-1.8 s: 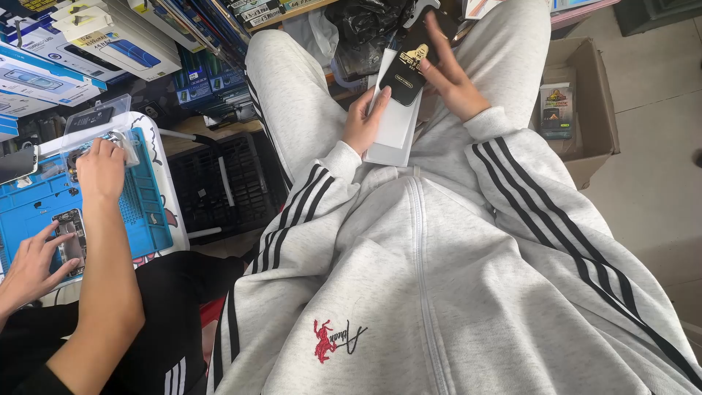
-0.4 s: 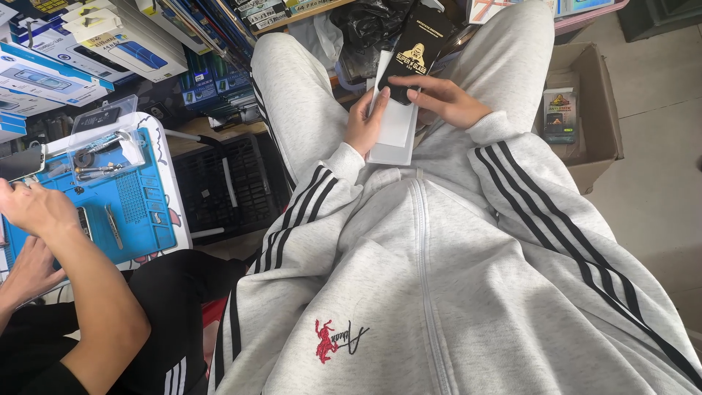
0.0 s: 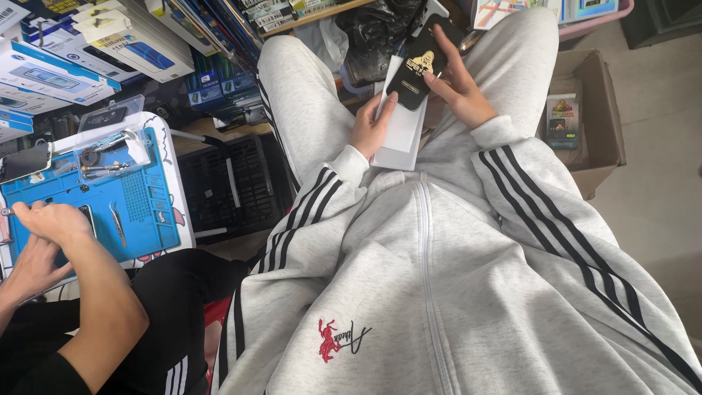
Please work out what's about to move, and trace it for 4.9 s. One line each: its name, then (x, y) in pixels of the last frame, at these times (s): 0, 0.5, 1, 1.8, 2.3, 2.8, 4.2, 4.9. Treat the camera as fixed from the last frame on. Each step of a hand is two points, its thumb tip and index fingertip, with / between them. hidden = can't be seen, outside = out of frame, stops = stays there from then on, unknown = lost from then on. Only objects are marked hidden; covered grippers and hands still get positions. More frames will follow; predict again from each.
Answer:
black screen protector with gold logo: (421, 61) (424, 61) (423, 66) (423, 65) (418, 56) (425, 64) (436, 58) (419, 76)
right hand: (425, 74)/(434, 27) (416, 93)/(408, 58) (422, 79)/(429, 33) (421, 81)/(428, 34) (412, 100)/(397, 72) (447, 56)/(487, 16) (440, 63)/(443, 50) (427, 76)/(439, 37)

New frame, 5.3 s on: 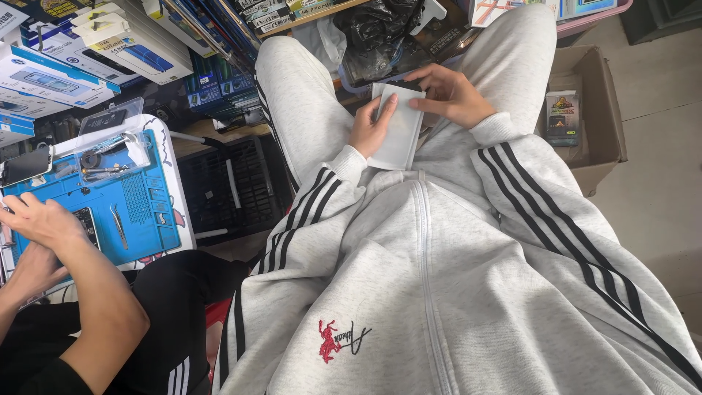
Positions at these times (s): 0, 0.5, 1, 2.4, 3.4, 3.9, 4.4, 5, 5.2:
translucent white sleeve: (397, 125) (408, 116) (415, 100) (526, 136) (543, 136) hidden hidden hidden hidden
translucent white sleeve: hidden hidden hidden (405, 127) (399, 123) (409, 106) (409, 108) (411, 111) (413, 113)
stack of sleeved screen protectors: (389, 151) (397, 148) (400, 150) (402, 128) (392, 130) (390, 145) (388, 151) stops
left hand: (395, 98)/(403, 98) (402, 96)/(409, 100) (405, 96)/(412, 102) (394, 102)/(409, 98) (394, 98)/(391, 82) (407, 106)/(396, 95) (405, 111)/(394, 98) (410, 111)/(405, 106) (411, 112)/(407, 106)
right hand: (409, 104)/(405, 82) (422, 85)/(419, 75) (428, 85)/(430, 74) (537, 137)/(541, 139) (421, 83)/(419, 79) (435, 63)/(434, 62) (431, 73)/(429, 74) (429, 74)/(423, 72) (434, 71)/(429, 78)

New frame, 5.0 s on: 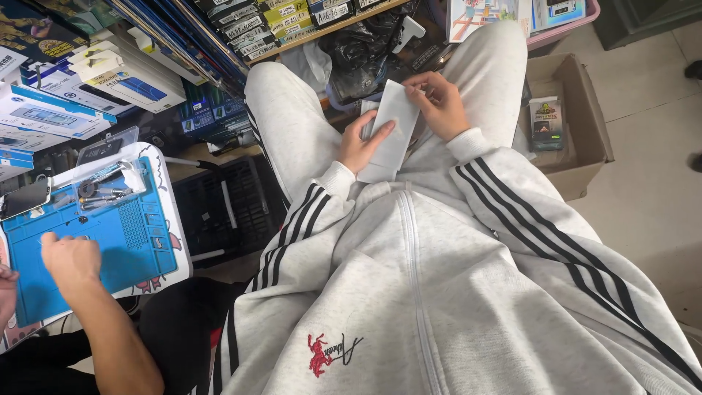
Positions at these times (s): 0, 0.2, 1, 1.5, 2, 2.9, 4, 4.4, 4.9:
black screen protector with gold logo: hidden hidden (412, 88) (443, 61) (414, 87) (392, 87) stops
translucent white sleeve: (394, 123) (396, 125) (400, 124) (395, 122) (390, 122) (379, 121) stops
left hand: (392, 123)/(389, 118) (394, 124)/(390, 119) (393, 125)/(393, 122) (388, 120)/(391, 123) (378, 114)/(384, 128) (371, 105)/(373, 103) stops
right hand: (409, 88)/(403, 86) (413, 84)/(410, 91) (423, 75)/(422, 77) (471, 49)/(467, 54) (431, 69)/(427, 67) (383, 121)/(371, 92) (387, 123)/(374, 93) (399, 96)/(404, 51) (400, 93)/(388, 77)

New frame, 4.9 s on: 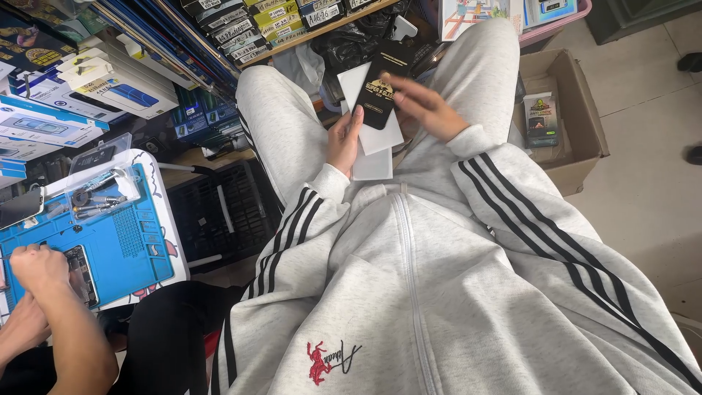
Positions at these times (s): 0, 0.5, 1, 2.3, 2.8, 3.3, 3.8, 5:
black screen protector with gold logo: (383, 84) (388, 85) (386, 85) (424, 59) (401, 87) hidden hidden hidden
translucent white sleeve: (372, 116) (374, 117) (372, 117) (385, 136) (385, 137) (379, 135) (392, 122) (517, 151)
stack of sleeved screen protectors: (372, 162) (372, 163) (372, 163) (373, 163) (368, 162) (368, 161) (374, 165) (380, 141)
left hand: (364, 104)/(365, 100) (364, 110)/(373, 113) (361, 108)/(373, 109) (382, 121)/(389, 120) (381, 119)/(388, 118) (374, 115)/(382, 118) (382, 119)/(384, 130) (381, 109)/(390, 112)
right hand: (392, 92)/(381, 76) (384, 123)/(365, 106) (402, 83)/(441, 32) (422, 68)/(419, 61) (402, 87)/(428, 54) (393, 106)/(388, 95) (398, 102)/(396, 80) (524, 172)/(520, 179)

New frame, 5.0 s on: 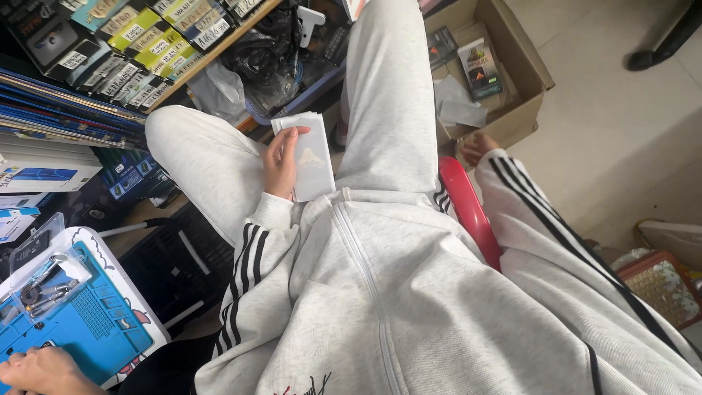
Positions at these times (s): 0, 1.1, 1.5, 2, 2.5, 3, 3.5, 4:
black screen protector with gold logo: hidden hidden hidden hidden (312, 95) (313, 86) (328, 77) (304, 106)
translucent white sleeve: (308, 158) (301, 156) (303, 143) (310, 144) (314, 146) (312, 142) (300, 142) (304, 151)
stack of sleeved screen protectors: (304, 159) (296, 165) (298, 178) (303, 184) stops
left hand: (293, 126)/(306, 126) (290, 135)/(276, 115) (291, 133)/(275, 114) (305, 139)/(301, 133) (311, 141)/(308, 138) (304, 140)/(299, 135) (287, 133)/(294, 128) (288, 135)/(298, 126)
right hand: (474, 133)/(473, 139) (303, 118)/(299, 110) (304, 106)/(304, 94) (310, 94)/(310, 98) (318, 85)/(322, 96) (319, 81)/(323, 87) (342, 50)/(337, 41) (304, 100)/(298, 55)

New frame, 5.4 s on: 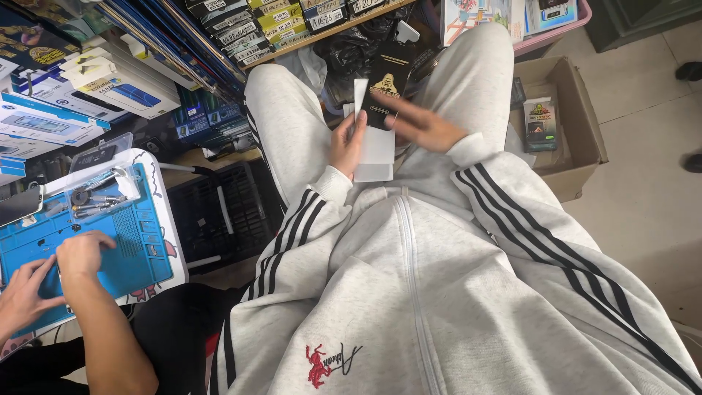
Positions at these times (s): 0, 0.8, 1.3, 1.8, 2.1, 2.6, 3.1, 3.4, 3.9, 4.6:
black screen protector with gold logo: (387, 84) (384, 84) (396, 91) (396, 94) (396, 92) (393, 104) (431, 60) (411, 76) (402, 87) hidden
translucent white sleeve: (373, 134) (373, 134) (380, 140) (380, 140) (379, 140) (376, 148) (382, 137) (384, 136) (383, 138) (393, 118)
left hand: (363, 113)/(371, 114) (362, 111)/(363, 106) (372, 119)/(374, 110) (370, 117)/(378, 118) (371, 117)/(378, 117) (366, 116)/(374, 113) (375, 120)/(381, 126) (373, 118)/(382, 118) (374, 119)/(382, 119) (378, 121)/(382, 129)
right hand: (386, 123)/(371, 92) (386, 117)/(371, 96) (385, 138)/(366, 109) (392, 114)/(385, 81) (399, 98)/(429, 41) (396, 109)/(390, 95) (431, 68)/(438, 51) (411, 87)/(422, 89) (402, 98)/(405, 69) (405, 97)/(403, 79)

